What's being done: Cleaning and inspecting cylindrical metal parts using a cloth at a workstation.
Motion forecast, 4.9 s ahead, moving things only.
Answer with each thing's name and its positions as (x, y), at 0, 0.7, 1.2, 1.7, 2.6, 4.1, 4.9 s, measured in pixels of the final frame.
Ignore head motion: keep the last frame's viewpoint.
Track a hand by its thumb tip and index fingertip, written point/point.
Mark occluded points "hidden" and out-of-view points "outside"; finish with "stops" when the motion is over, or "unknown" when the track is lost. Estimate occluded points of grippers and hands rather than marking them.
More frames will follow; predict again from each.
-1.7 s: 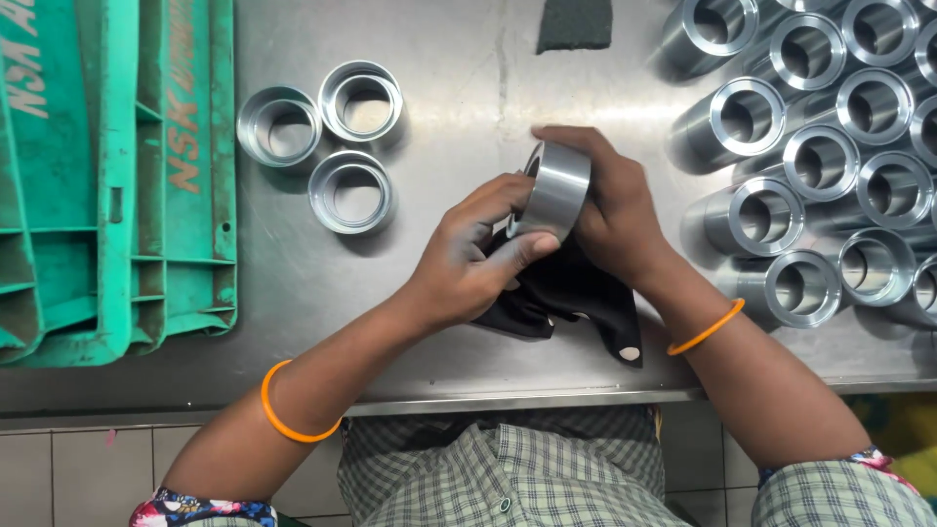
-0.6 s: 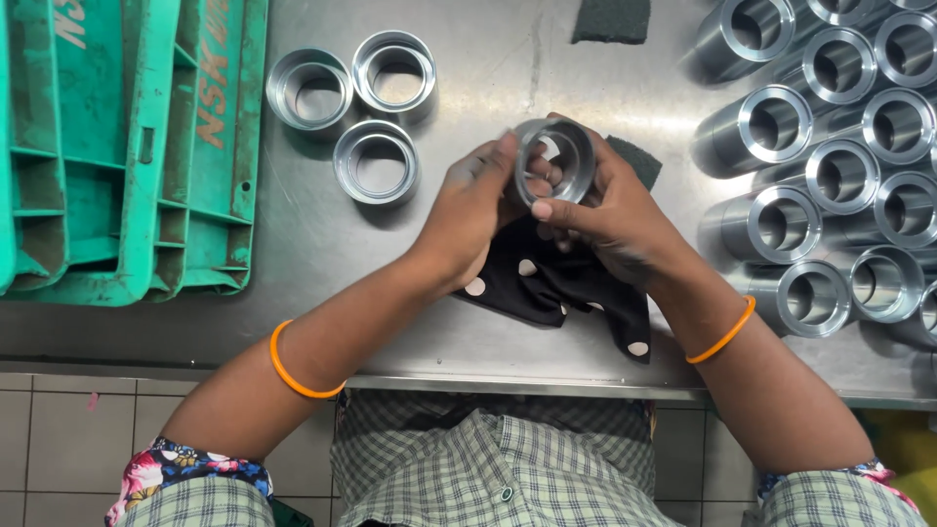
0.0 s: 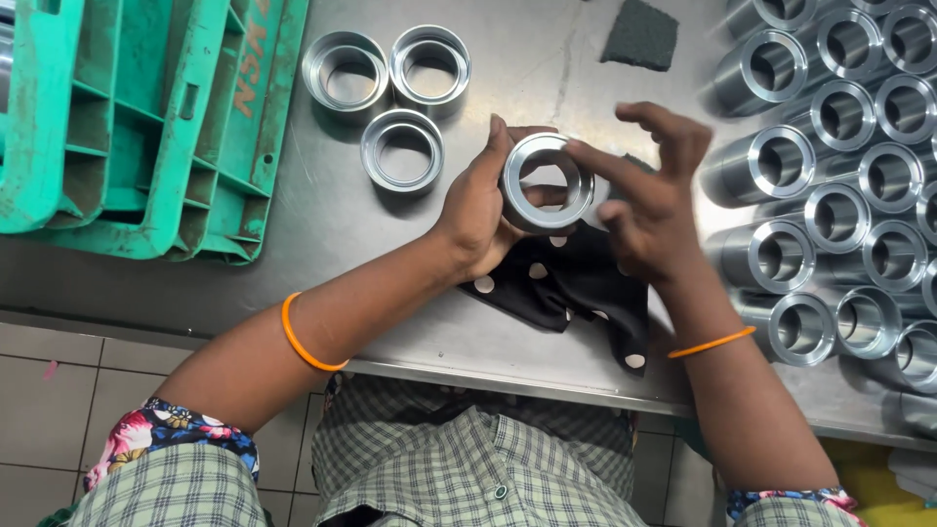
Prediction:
shiny steel ring: (548, 181) (504, 114) (487, 125) stops
shiny steel ring: (773, 164) (714, 149) (620, 195) (619, 199) (600, 241) (602, 213) (622, 202)
left hand: (491, 120)/(556, 137) (524, 147)/(541, 120) (625, 247)/(629, 206) (626, 259)/(626, 213) (600, 286)/(607, 237) (604, 225)/(609, 233) (628, 264)/(626, 216)
right hand: (582, 218)/(570, 162) (704, 158)/(709, 111) (609, 194)/(598, 156) (610, 204)/(611, 151) (627, 218)/(640, 155) (599, 209)/(597, 161) (610, 216)/(598, 160)

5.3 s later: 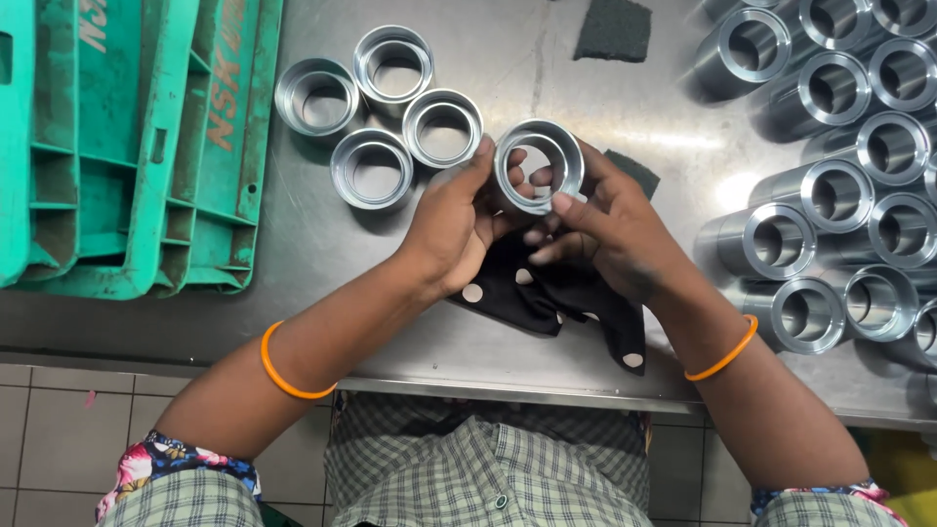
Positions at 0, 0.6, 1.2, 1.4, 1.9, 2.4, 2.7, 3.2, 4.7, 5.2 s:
shiny steel ring: (539, 167) (553, 198) (512, 190) (519, 203) (512, 105) (465, 60) stops
shiny steel ring: (750, 47) (750, 47) (750, 47) (750, 47) (747, 64) (617, 170) (598, 170) (600, 168) (515, 176) (479, 128)
shiny steel ring: hidden hidden (780, 141) (780, 141) (780, 141) (780, 141) (780, 141) (780, 141) (780, 141) (629, 136)
left hand: (488, 146)/(525, 164) (532, 185)/(546, 209) (436, 140)/(525, 136) (455, 138)/(539, 149) (559, 131)/(541, 81) (557, 145)/(556, 118) (593, 213)/(596, 186) (602, 231)/(601, 187) (550, 196)/(537, 148) (546, 161)/(542, 123)
right hand: (558, 197)/(547, 148) (560, 206)/(543, 177) (554, 220)/(536, 179) (530, 276)/(494, 206) (678, 104)/(732, 42) (627, 163)/(629, 104) (599, 156)/(586, 117) (594, 171)/(589, 125) (656, 119)/(659, 120) (651, 142)/(636, 90)

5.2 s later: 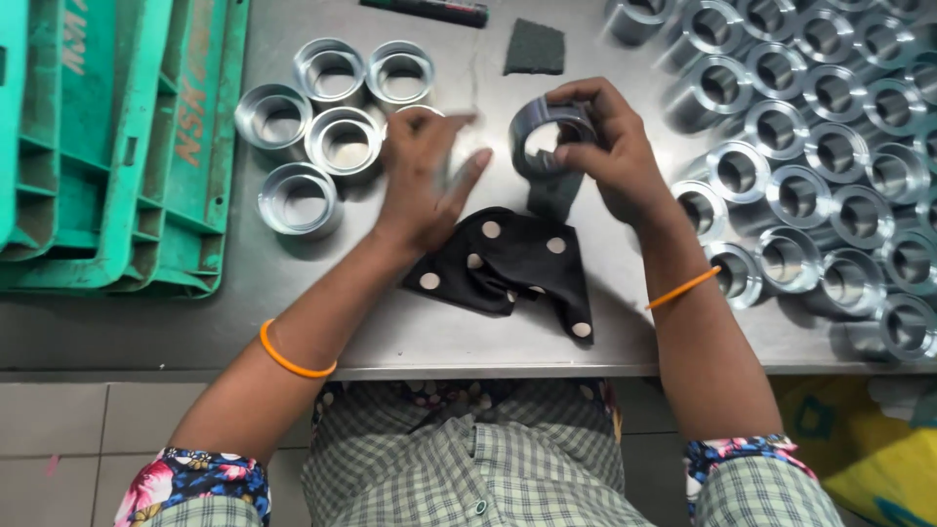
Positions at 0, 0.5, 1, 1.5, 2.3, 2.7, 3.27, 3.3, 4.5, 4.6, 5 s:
shiny steel ring: (552, 139) (540, 178) (546, 173) (529, 181) (528, 197) (529, 193) (496, 193) (497, 193) (492, 193) (496, 189) (507, 193)
left hand: (483, 164)/(476, 132) (550, 219)/(545, 185) (551, 223)/(540, 176) (548, 220)/(535, 188) (530, 228)/(518, 200) (521, 225)/(525, 193) (501, 224)/(501, 189) (501, 223)/(501, 188) (499, 222)/(495, 178) (499, 224)/(491, 175) (505, 239)/(496, 175)
right hand: (569, 142)/(550, 99) (526, 175)/(522, 130) (526, 177)/(515, 142) (559, 147)/(529, 128) outside outside (521, 187)/(489, 182) (519, 185)/(488, 182) (527, 173)/(504, 174) (515, 174)/(499, 183) (550, 166)/(529, 161)

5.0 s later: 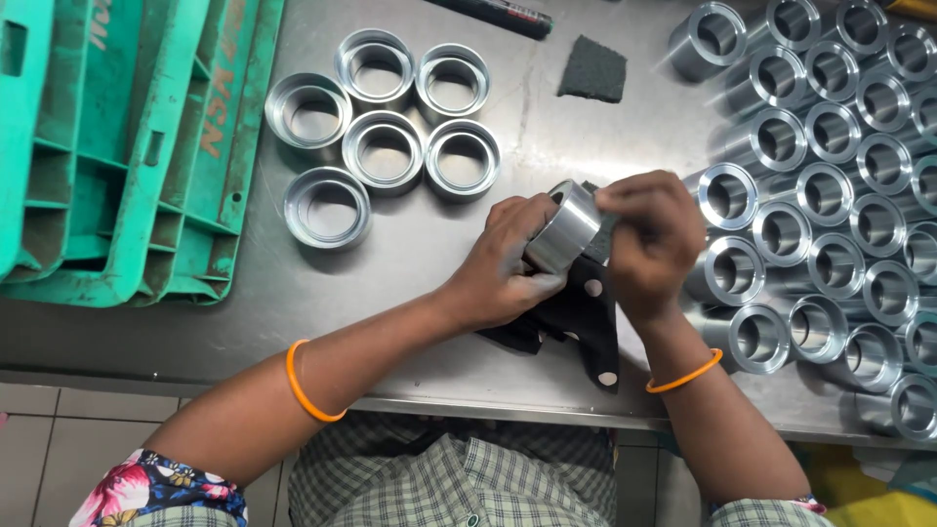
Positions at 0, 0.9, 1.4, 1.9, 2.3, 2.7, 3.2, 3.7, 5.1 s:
shiny steel ring: (564, 228) (579, 252) (569, 236) (513, 162) (534, 212) (530, 227) (570, 232) (583, 227) (577, 244)
black polka-dot cloth: (568, 316) (568, 316) (568, 316) (544, 316) (606, 201) (569, 220) (579, 234) (582, 251) (574, 243)
left hand: (559, 280)/(559, 211) (566, 309)/(580, 242) (573, 294)/(574, 215) (478, 157)/(531, 152) (479, 159)/(550, 220) (493, 184)/(549, 203) (572, 286)/(579, 240) (579, 293)/(586, 249) (583, 310)/(580, 257)
right hand: (624, 214)/(605, 207) (583, 228)/(569, 224) (603, 221)/(586, 202) (541, 319)/(534, 288) (632, 186)/(637, 150) (565, 230)/(550, 195) (560, 240)/(558, 197) (572, 223)/(592, 177) (561, 229)/(578, 203)

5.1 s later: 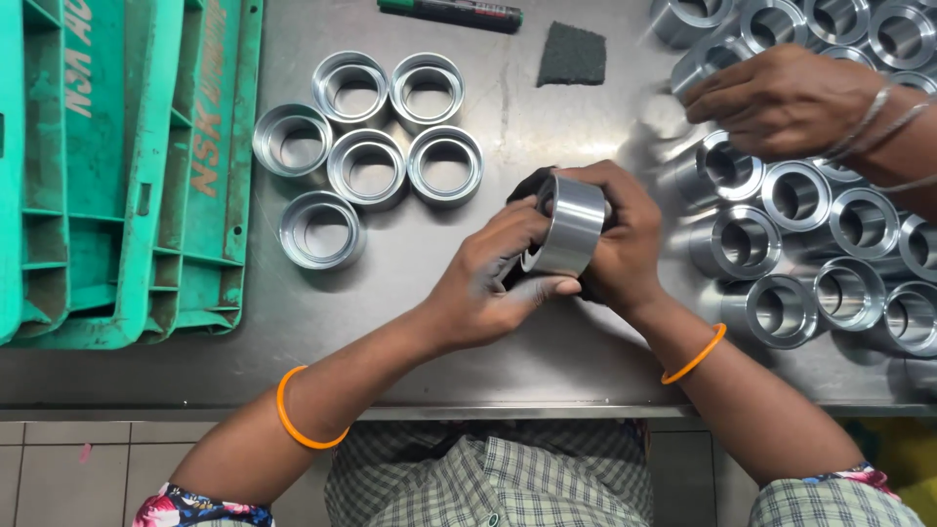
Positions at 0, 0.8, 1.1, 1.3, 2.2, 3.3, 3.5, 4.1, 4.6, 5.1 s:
shiny steel ring: (565, 228) (569, 242) (567, 234) (575, 235) (500, 194) (462, 233) (470, 214) (391, 225) (386, 231) (386, 231)
shiny steel ring: hidden (706, 92) (706, 92) (706, 92) (706, 92) (706, 92) (706, 92) (666, 116) (580, 142) (562, 232)
black polka-dot cloth: (571, 227) (582, 213) (577, 203) (547, 232) (558, 268) (532, 309) (537, 303) (526, 279) (572, 333) (571, 337)
left hand: (575, 295)/(567, 242) (578, 302)/(568, 247) (576, 302)/(570, 245) (577, 304)/(569, 247) (448, 166)/(497, 185) (470, 176)/(501, 154) (521, 222)/(516, 177) (458, 208)/(472, 205) (543, 262)/(555, 219) (557, 257)/(561, 234)
right hand: (550, 215)/(565, 186) (552, 221)/(560, 182) (547, 226)/(552, 188) (552, 222)/(546, 191) (542, 208)/(536, 162) (518, 322)/(494, 302) (532, 265)/(527, 273) (636, 141)/(618, 109) (585, 171)/(599, 113) (558, 202)/(553, 170)

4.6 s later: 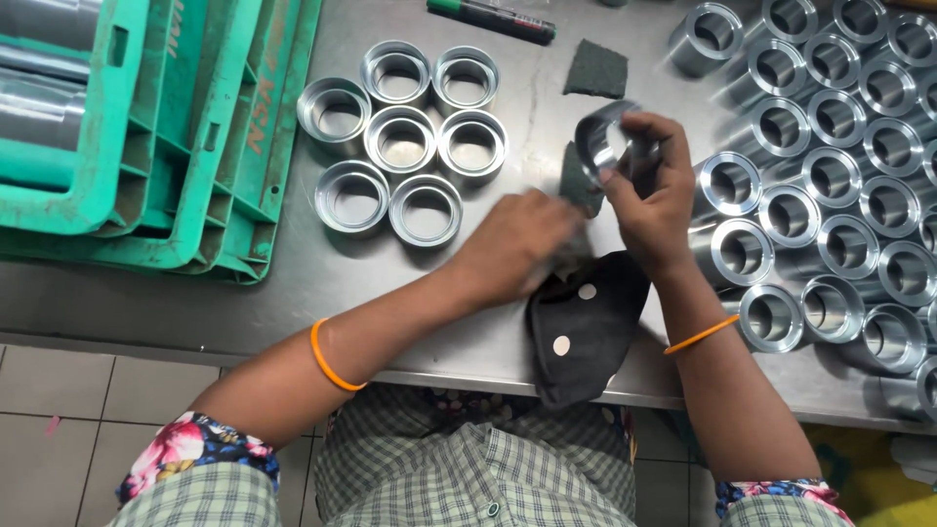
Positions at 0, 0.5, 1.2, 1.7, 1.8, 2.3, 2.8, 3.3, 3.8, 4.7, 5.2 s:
shiny steel ring: (615, 142) (595, 217) (592, 209) (560, 185) (542, 178) (529, 207) (508, 216) (477, 190) stops
shiny steel ring: (726, 184) (726, 184) (726, 184) (726, 184) (726, 184) (726, 184) (721, 175) (594, 200) (592, 203) (599, 296) (587, 257)
dark green scouring pad: (581, 180) (581, 180) (581, 180) (581, 180) (581, 180) (581, 180) (581, 180) (581, 180) (581, 180) (576, 179) (673, 194)
left hand: (564, 252)/(578, 214) (585, 242)/(585, 226) (589, 270)/(592, 222) (516, 166)/(543, 184) (491, 155)/(530, 173) (483, 148)/(551, 174) (538, 236)/(540, 196) (580, 237)/(579, 207) (592, 256)/(588, 215) (604, 341)/(606, 301) (589, 298)/(596, 236)
right hand: (610, 173)/(629, 123) (585, 197)/(587, 165) (578, 207)/(578, 170) (578, 195)/(559, 180) (572, 193)/(554, 176) (553, 234)/(534, 186) (681, 157)/(714, 143) (617, 196)/(599, 150) (576, 210)/(567, 180) (587, 181)/(569, 136) (686, 132)/(676, 159)

